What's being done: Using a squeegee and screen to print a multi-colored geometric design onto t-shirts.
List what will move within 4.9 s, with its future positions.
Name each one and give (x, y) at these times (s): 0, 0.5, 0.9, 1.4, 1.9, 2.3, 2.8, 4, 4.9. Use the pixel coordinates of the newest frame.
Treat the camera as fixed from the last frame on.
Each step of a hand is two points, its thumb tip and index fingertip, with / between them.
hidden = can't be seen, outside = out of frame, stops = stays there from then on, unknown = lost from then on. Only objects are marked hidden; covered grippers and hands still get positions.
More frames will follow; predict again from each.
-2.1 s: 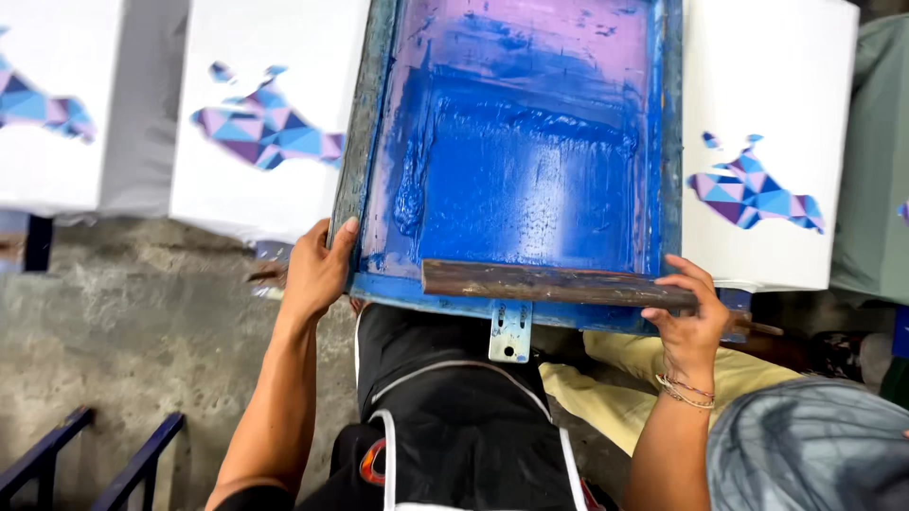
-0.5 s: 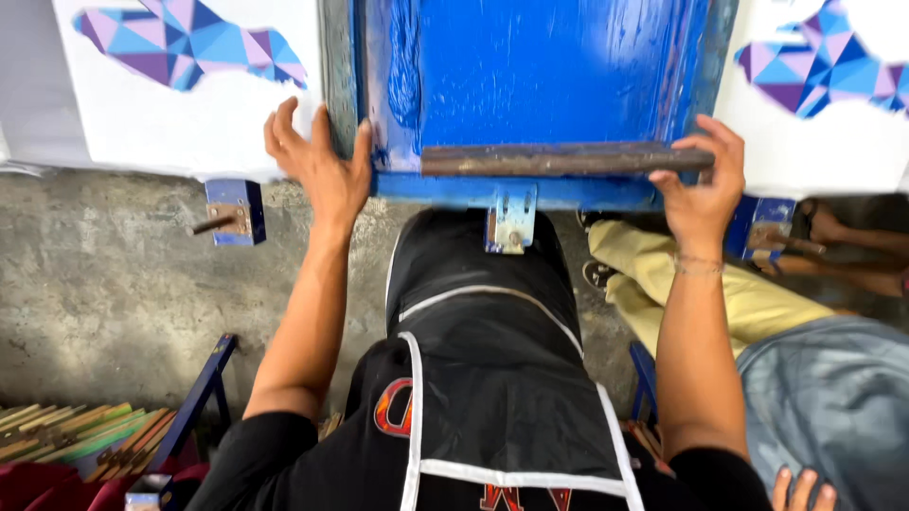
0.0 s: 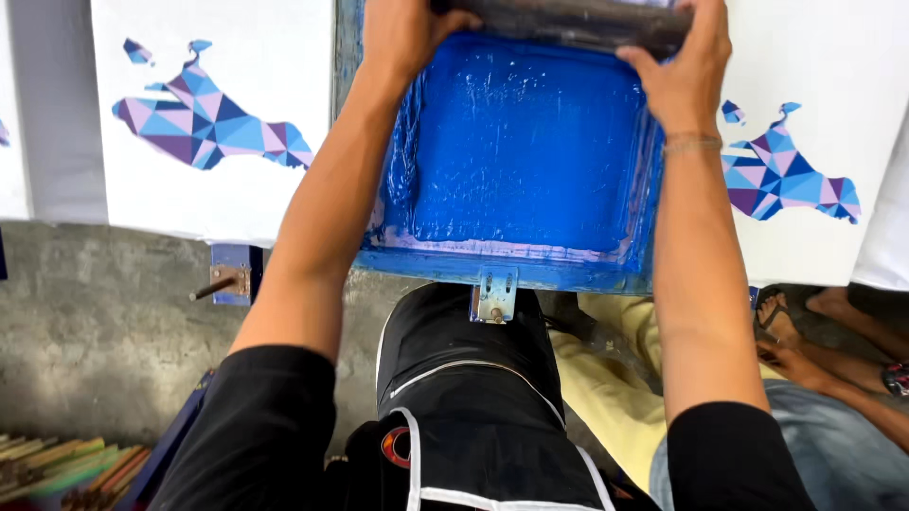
screen printing frame with blue ink: (518, 121) (518, 121) (518, 121) (523, 104) (516, 97) (509, 91) (425, 79) (230, 45) outside
dark wooden squeegee: (565, 20) (567, 26) (529, 222) (544, 194) (544, 136) (544, 226) (509, 234) (395, 153) outside
right hand: (627, 57)/(684, 15) (615, 57)/(678, 28) (606, 224)/(635, 235) (520, 205)/(487, 187) (529, 141)/(495, 136) (609, 256)/(624, 229) (587, 262)/(610, 226) (476, 177)/(510, 152) outside

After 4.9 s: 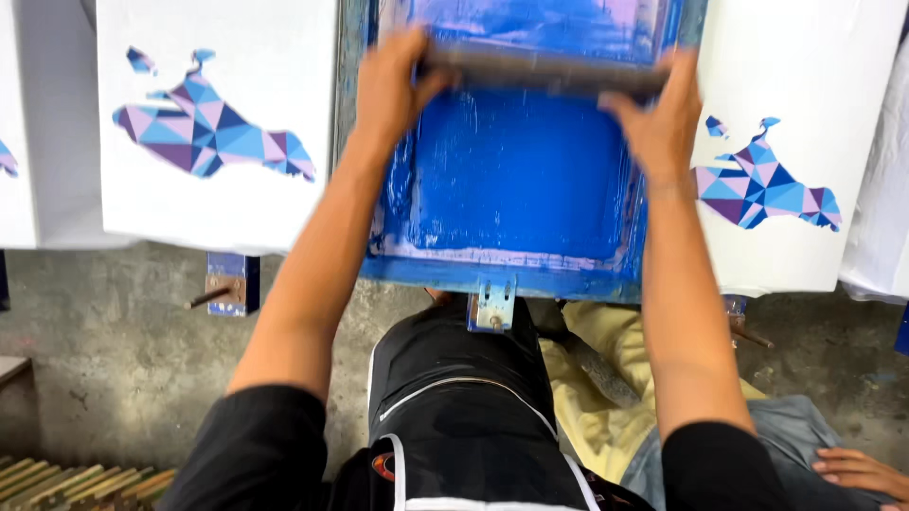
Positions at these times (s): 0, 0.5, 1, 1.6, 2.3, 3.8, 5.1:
screen printing frame with blue ink: (514, 128) (514, 128) (514, 128) (504, 121) (512, 116) (508, 151) (514, 128)
dark wooden squeegee: (543, 72) (537, 81) (532, 221) (536, 169) (533, 273) (543, 238) hidden
left hand: (455, 78)/(433, 60) (442, 70)/(424, 62) (457, 248)/(443, 232) (499, 328)/(468, 349) (332, 226)/(313, 209) (368, 195)/(338, 187) (477, 93)/(455, 71)
right hand: (603, 101)/(656, 71) (603, 99)/(650, 80) (595, 234)/(619, 233) (517, 174)/(490, 157) (611, 296)/(632, 264) (620, 260)/(642, 235) (623, 75)/(662, 43)

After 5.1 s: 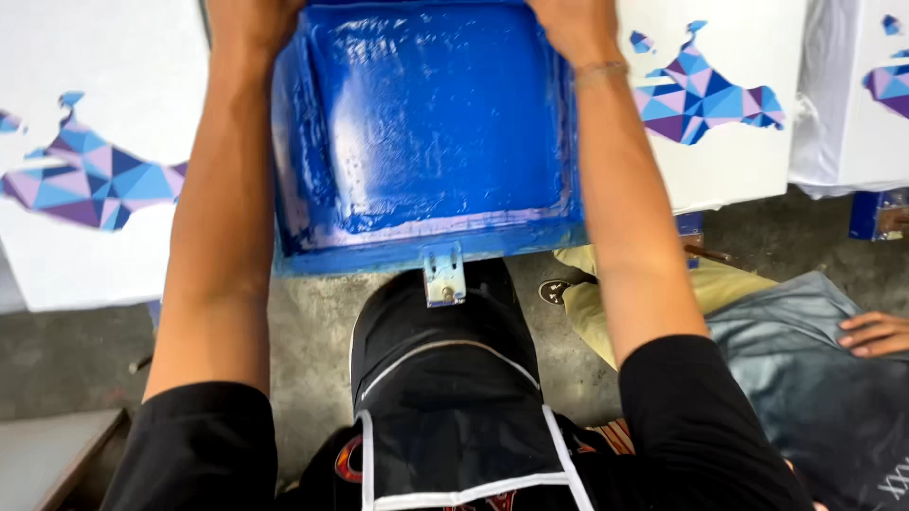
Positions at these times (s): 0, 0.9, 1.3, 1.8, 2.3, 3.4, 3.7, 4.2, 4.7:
screen printing frame with blue ink: (433, 106) (433, 106) (433, 106) (421, 89) (408, 94) (305, 105) (259, 80) (263, 128) (163, 86)
dark wooden squeegee: hidden (446, 198) (432, 199) (439, 138) (461, 221) (417, 239) (360, 204) (360, 215) (332, 215)
left hand: (358, 68)/(324, 49) (349, 205)/(338, 192) (415, 295)/(390, 297) (458, 304)/(440, 337) (430, 304)/(416, 326) (138, 263)/(167, 263) (84, 210)/(108, 199) (118, 207)/(114, 202) (245, 245)/(207, 206)
right hand: (517, 5)/outside (526, 169)/(555, 164) (485, 205)/(487, 189) (424, 142)/(386, 129) (458, 225)/(435, 213) (511, 220)/(524, 183) (448, 204)/(465, 170) (437, 219)/(460, 183) (414, 202)/(447, 160)

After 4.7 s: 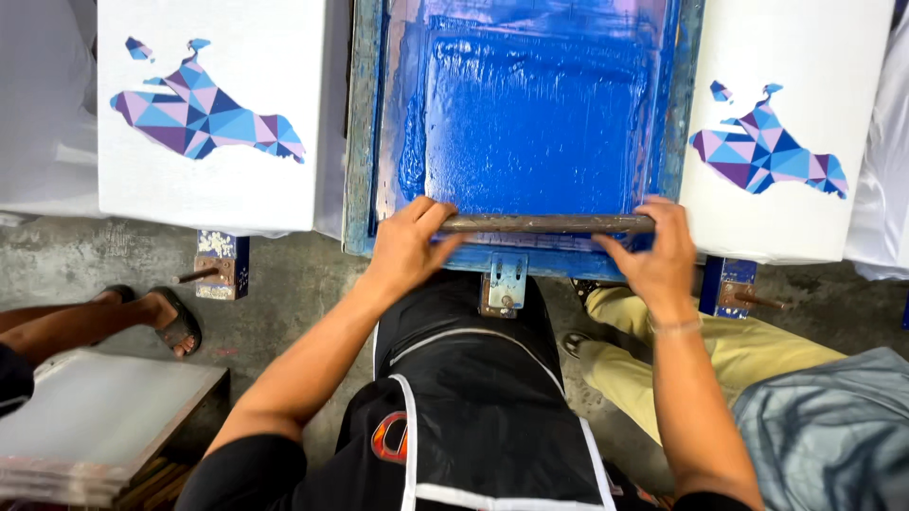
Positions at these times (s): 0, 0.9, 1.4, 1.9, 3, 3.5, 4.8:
screen printing frame with blue ink: (525, 111) (525, 111) (525, 111) (520, 110) (507, 121) (473, 108) (482, 108)
dark wooden squeegee: (543, 224) (539, 45) (536, 212) (552, 215) (552, 271) (513, 232) (516, 222)
right hand: (601, 229)/(648, 201) (592, 81)/(642, 58) (596, 232)/(619, 223) (540, 213)/(510, 204) (624, 295)/(651, 269) (582, 244)/(611, 221) (580, 233)/(620, 213)

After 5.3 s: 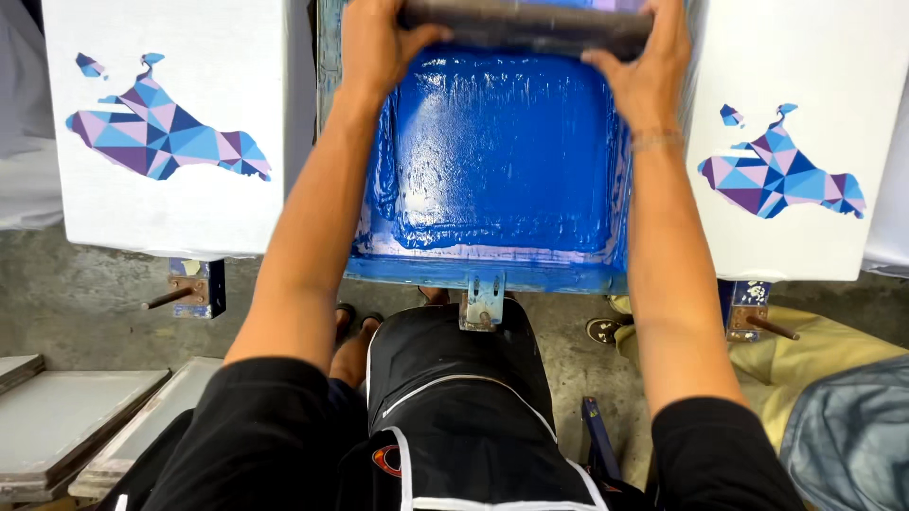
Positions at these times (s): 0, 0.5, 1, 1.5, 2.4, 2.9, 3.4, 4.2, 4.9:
screen printing frame with blue ink: (504, 121) (504, 121) (504, 121) (491, 137) (473, 125) (413, 175) (443, 180) (446, 149) (449, 99)
dark wooden squeegee: (525, 26) (520, 11) (493, 234) (480, 272) (489, 310) (433, 375) (467, 330) (461, 281) (433, 108)
right hand: (582, 64)/(642, 23) (580, 41)/(643, 2) (554, 244)/(575, 241) (462, 267)/(434, 252) (572, 344)/(590, 313) (538, 418)/(559, 378) (555, 350)/(573, 322) (541, 314)/(578, 280) (510, 111)/(554, 87)

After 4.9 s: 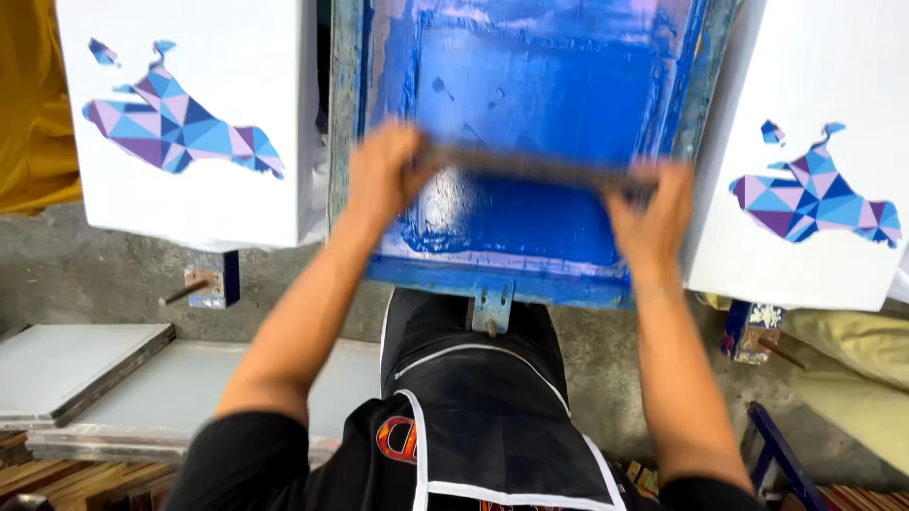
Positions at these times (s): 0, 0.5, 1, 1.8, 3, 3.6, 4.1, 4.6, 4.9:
screen printing frame with blue ink: (525, 128) (525, 128) (525, 128) (497, 152) (455, 141) (442, 177) (437, 167) (453, 116) (453, 116)
dark wooden squeegee: (537, 168) (534, 138) (501, 257) (478, 331) (485, 347) (429, 296) (420, 293) (431, 44) (412, 209)
left hand: (448, 154)/(424, 147) (435, 116)/(422, 119) (452, 337)/(419, 335) (451, 387)/(420, 407) (248, 296)/(257, 316) (241, 243)/(248, 244) (246, 263)/(223, 232) unknown
right hand: (599, 172)/(645, 160) (604, 130)/(640, 131) (551, 278)/(554, 265) (476, 332)/(440, 314) (565, 371)/(599, 334) (488, 322)/(514, 295) (474, 311)/(505, 293) (500, 70)/(535, 29) (487, 209)/(515, 195)

